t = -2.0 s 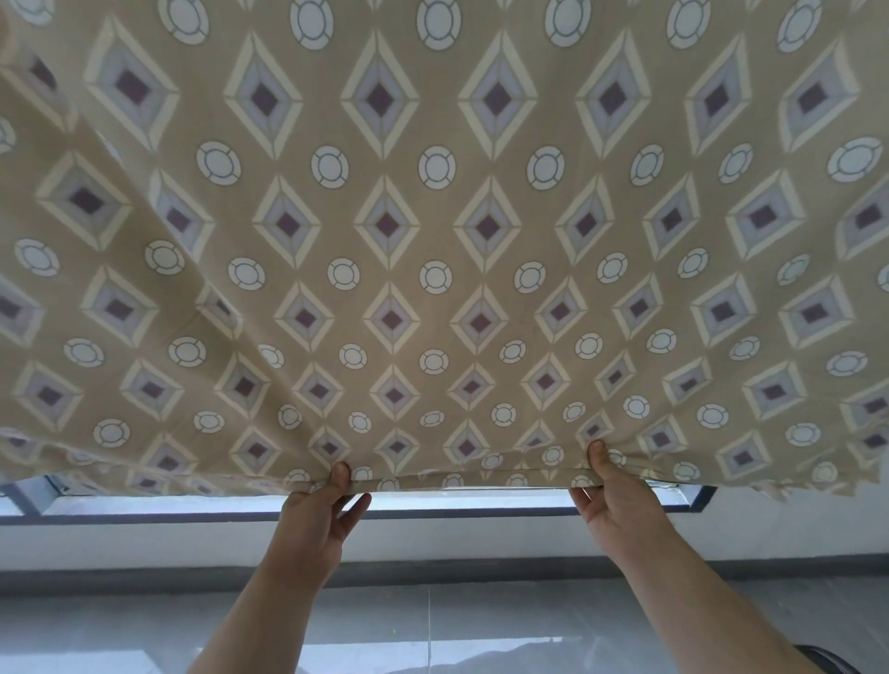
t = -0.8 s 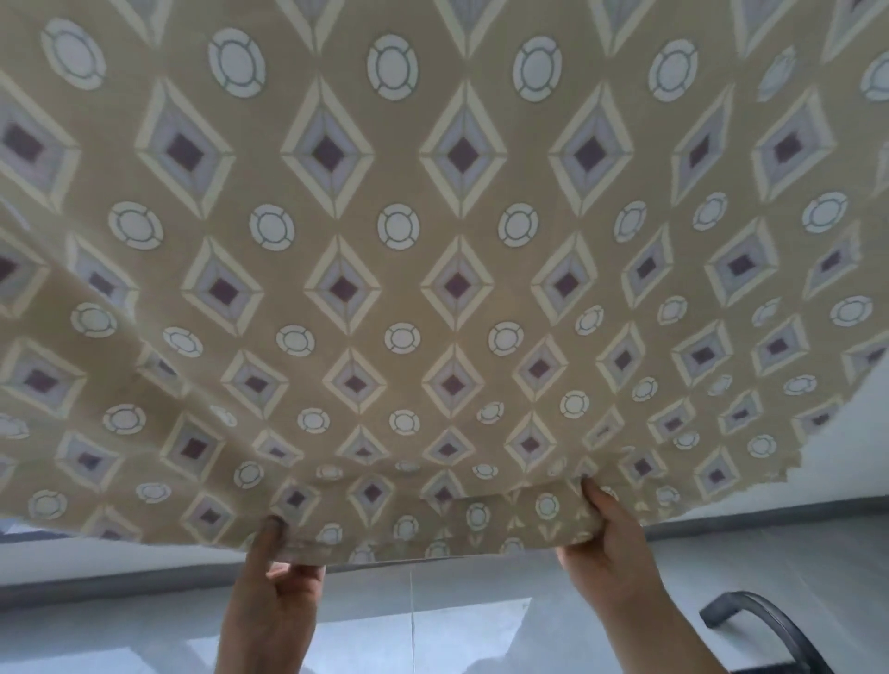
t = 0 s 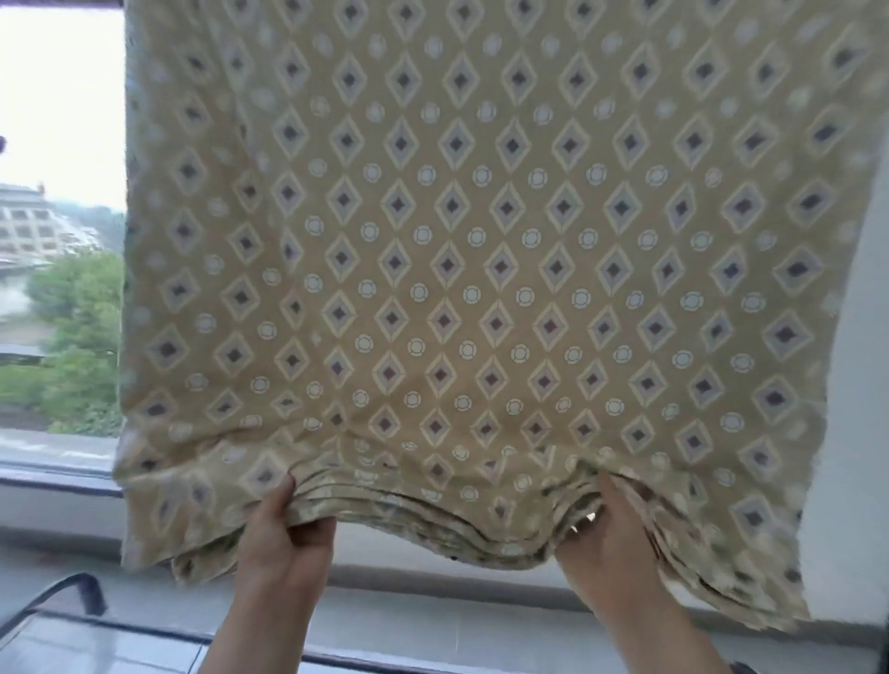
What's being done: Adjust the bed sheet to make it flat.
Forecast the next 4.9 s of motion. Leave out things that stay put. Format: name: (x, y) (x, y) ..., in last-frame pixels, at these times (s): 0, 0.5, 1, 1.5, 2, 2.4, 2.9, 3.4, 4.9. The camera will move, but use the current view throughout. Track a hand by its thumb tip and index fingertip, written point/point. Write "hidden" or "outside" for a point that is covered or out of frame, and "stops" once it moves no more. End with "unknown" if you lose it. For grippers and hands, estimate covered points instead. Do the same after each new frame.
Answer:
beige diamond-patterned bed sheet: (479, 264) (534, 151) (498, 110) (473, 138) (485, 173) (473, 221) (429, 255) (394, 287) (392, 324)
right hand: (590, 469)/(570, 469) (546, 435)/(508, 445) (473, 386)/(480, 381) (524, 409)/(517, 388) (532, 449)/(524, 447) (503, 508)/(500, 497) (315, 568)/(291, 606) (280, 535)/(266, 527) (283, 595)/(286, 588)

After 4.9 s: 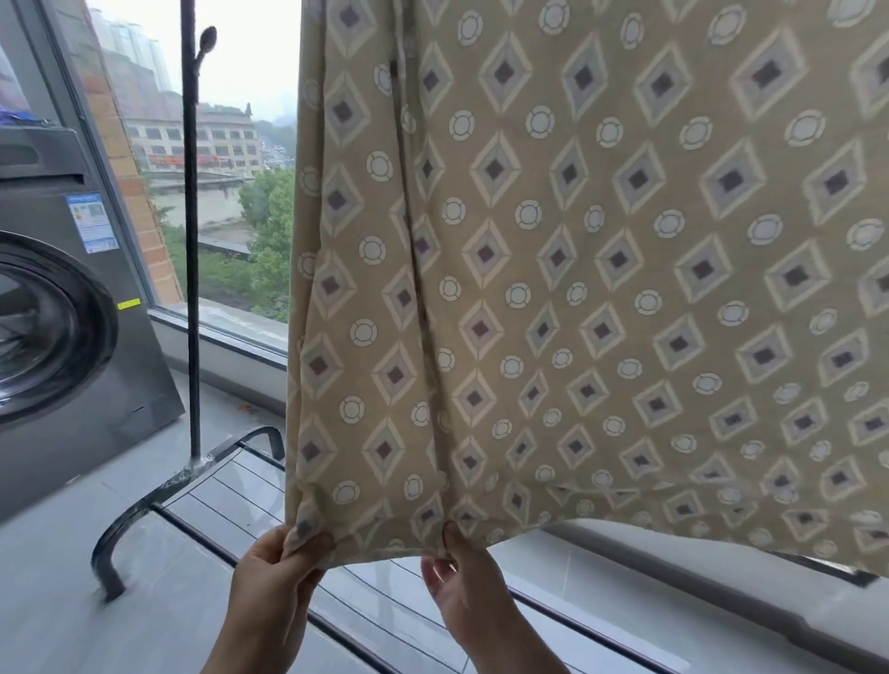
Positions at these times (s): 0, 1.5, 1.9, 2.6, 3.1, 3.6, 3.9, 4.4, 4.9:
beige diamond-patterned bed sheet: (583, 264) (624, 248) (631, 238) (668, 248) (666, 261) (679, 271) (690, 274) (710, 297) (713, 301)
left hand: (331, 546)/(332, 526) (452, 463)/(448, 437) (440, 451)/(425, 429) (575, 456)/(580, 442) (678, 506)/(661, 474) (735, 515)/(742, 494) (705, 485)/(708, 464) (742, 559)/(748, 537) (729, 509)/(715, 501)
right hand: (434, 528)/(434, 518) (553, 458)/(533, 445) (656, 458)/(648, 454) (734, 496)/(735, 495) (828, 532)/(807, 503) outside outside outside outside

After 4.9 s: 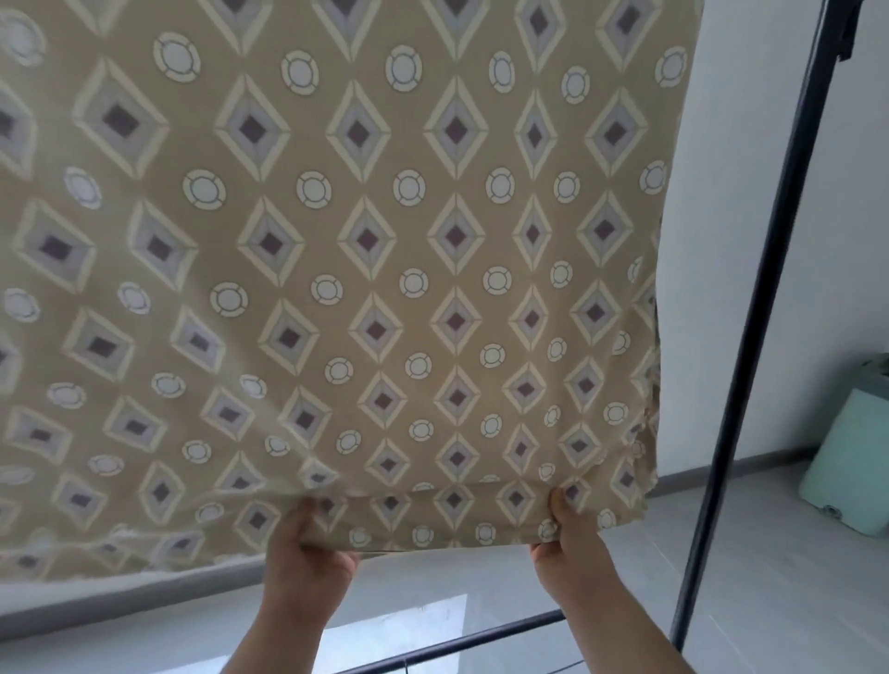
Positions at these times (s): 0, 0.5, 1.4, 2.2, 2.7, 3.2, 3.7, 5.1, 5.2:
beige diamond-patterned bed sheet: (333, 271) (338, 288) (279, 266) (244, 114) (244, 114) (244, 114) (244, 114) outside outside
left hand: (331, 496)/(325, 491) (263, 449)/(266, 447) (179, 455)/(184, 463) (168, 451)/(179, 451) outside unknown
right hand: (548, 487)/(548, 474) (384, 449)/(381, 440) (347, 429)/(356, 433) (343, 410)/(354, 429) (294, 111)/(299, 131) unknown

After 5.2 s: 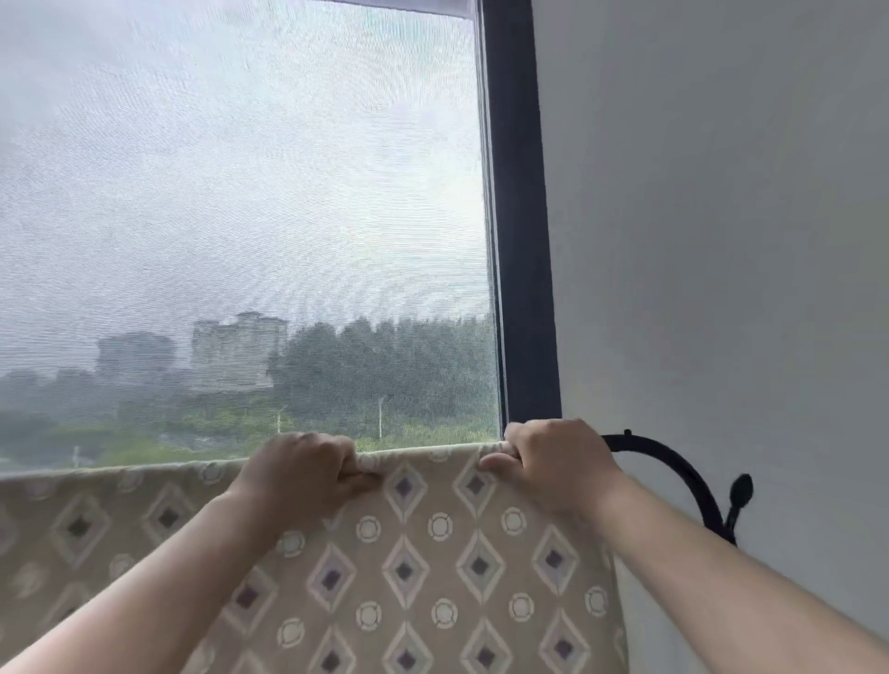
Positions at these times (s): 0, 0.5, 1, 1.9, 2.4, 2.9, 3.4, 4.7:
beige diamond-patterned bed sheet: (354, 570) (217, 586) (96, 619) outside outside outside outside outside
left hand: (385, 474)/(333, 473) (196, 477)/(184, 479) (117, 477)/(96, 492) outside outside outside outside outside
right hand: (481, 456)/(530, 460) (336, 476)/(373, 438) (206, 481)/(230, 487) (7, 477)/(48, 445) outside outside outside outside

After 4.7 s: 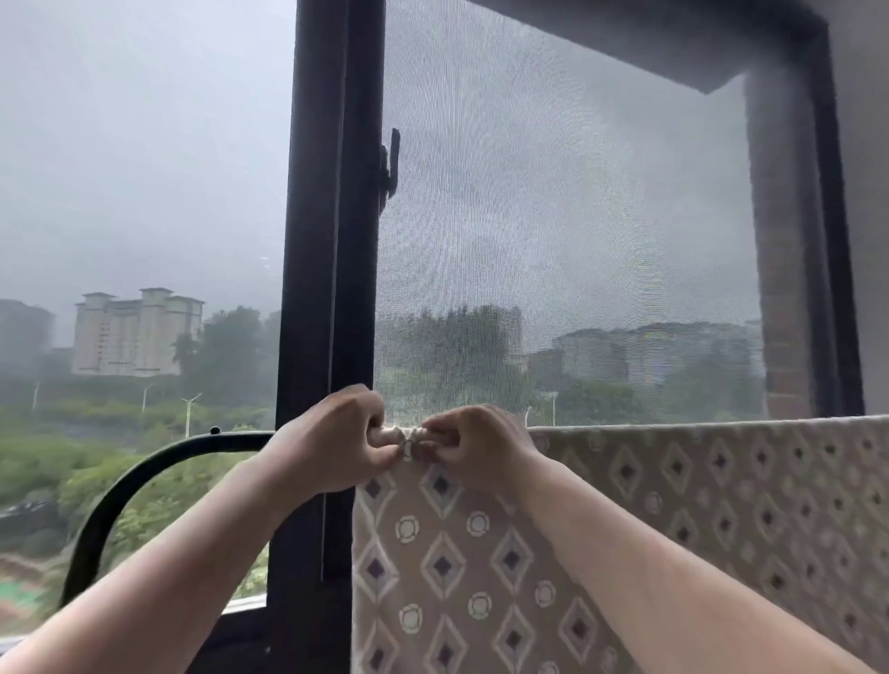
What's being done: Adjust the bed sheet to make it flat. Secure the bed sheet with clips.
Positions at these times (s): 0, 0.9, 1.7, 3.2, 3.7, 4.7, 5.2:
beige diamond-patterned bed sheet: (611, 556) (633, 575) outside stops
left hand: (404, 446)/(370, 437) (377, 464)/(368, 457) (496, 576)/(502, 567) unknown
right hand: (413, 440)/(422, 426) (445, 448)/(459, 447) (621, 545)/(602, 496) unknown

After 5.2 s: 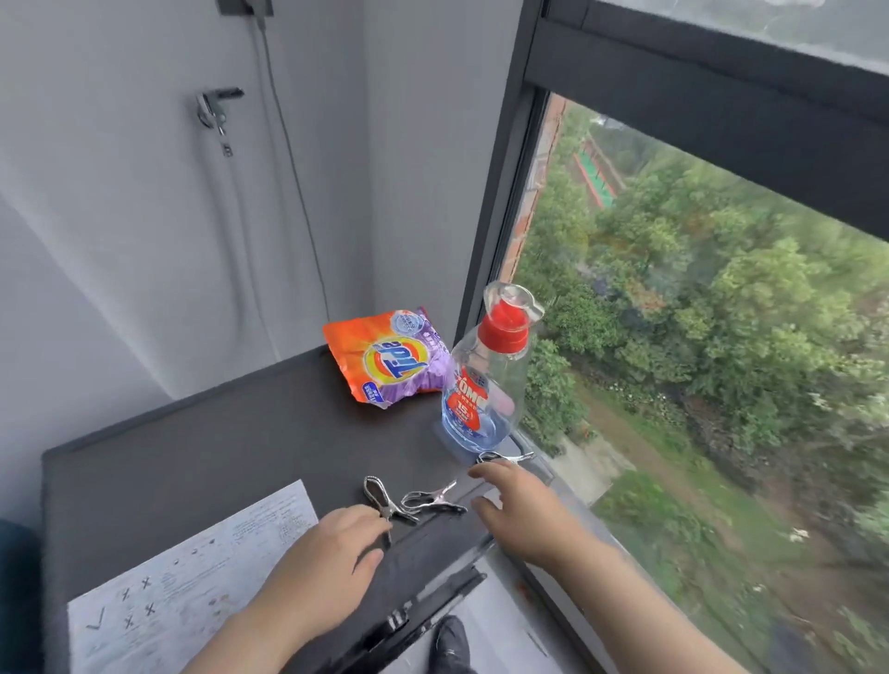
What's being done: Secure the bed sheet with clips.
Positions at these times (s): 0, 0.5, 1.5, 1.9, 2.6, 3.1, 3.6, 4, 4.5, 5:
metal spring clip: (385, 500) (385, 500) (346, 491) (381, 519) outside hidden hidden hidden hidden hidden
metal spring clip: (432, 502) (432, 502) (439, 479) (484, 586) hidden hidden hidden hidden hidden hidden
left hand: (382, 540)/(399, 508) (404, 541)/(391, 525) (338, 518)/(339, 517) (360, 553)/(368, 554) outside unknown
right hand: (477, 497)/(466, 468) (454, 512)/(451, 495) (456, 501)/(463, 490) (487, 625)/(493, 613) unknown

